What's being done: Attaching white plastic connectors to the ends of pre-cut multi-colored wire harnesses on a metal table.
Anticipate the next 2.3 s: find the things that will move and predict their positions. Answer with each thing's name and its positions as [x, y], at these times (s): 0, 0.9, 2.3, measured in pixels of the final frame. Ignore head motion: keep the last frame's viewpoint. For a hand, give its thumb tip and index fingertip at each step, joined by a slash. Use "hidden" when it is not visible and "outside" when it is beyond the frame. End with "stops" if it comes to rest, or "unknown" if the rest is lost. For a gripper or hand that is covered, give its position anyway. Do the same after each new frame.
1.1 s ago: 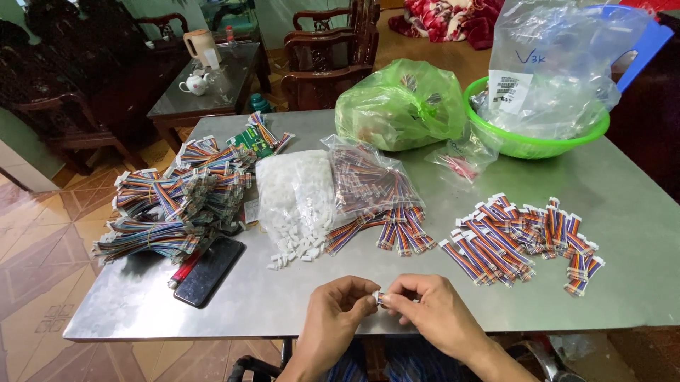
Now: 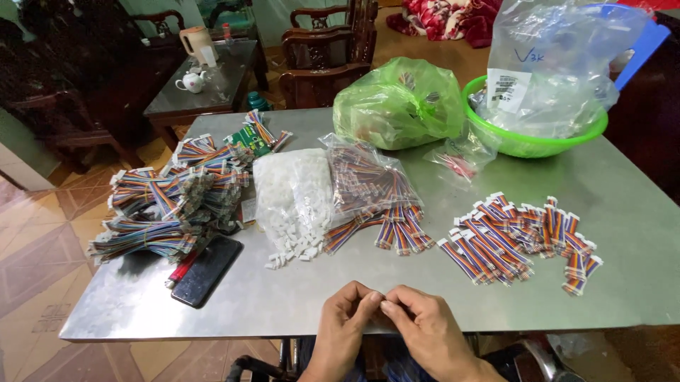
multi-colored wire harness with white connectors: [379, 311] [459, 253] [464, 268]
left hand: [378, 293]/[377, 308] [405, 262]/[390, 254] [369, 267]/[364, 249]
right hand: [383, 305]/[392, 320] [446, 255]/[449, 259] [392, 277]/[396, 259]

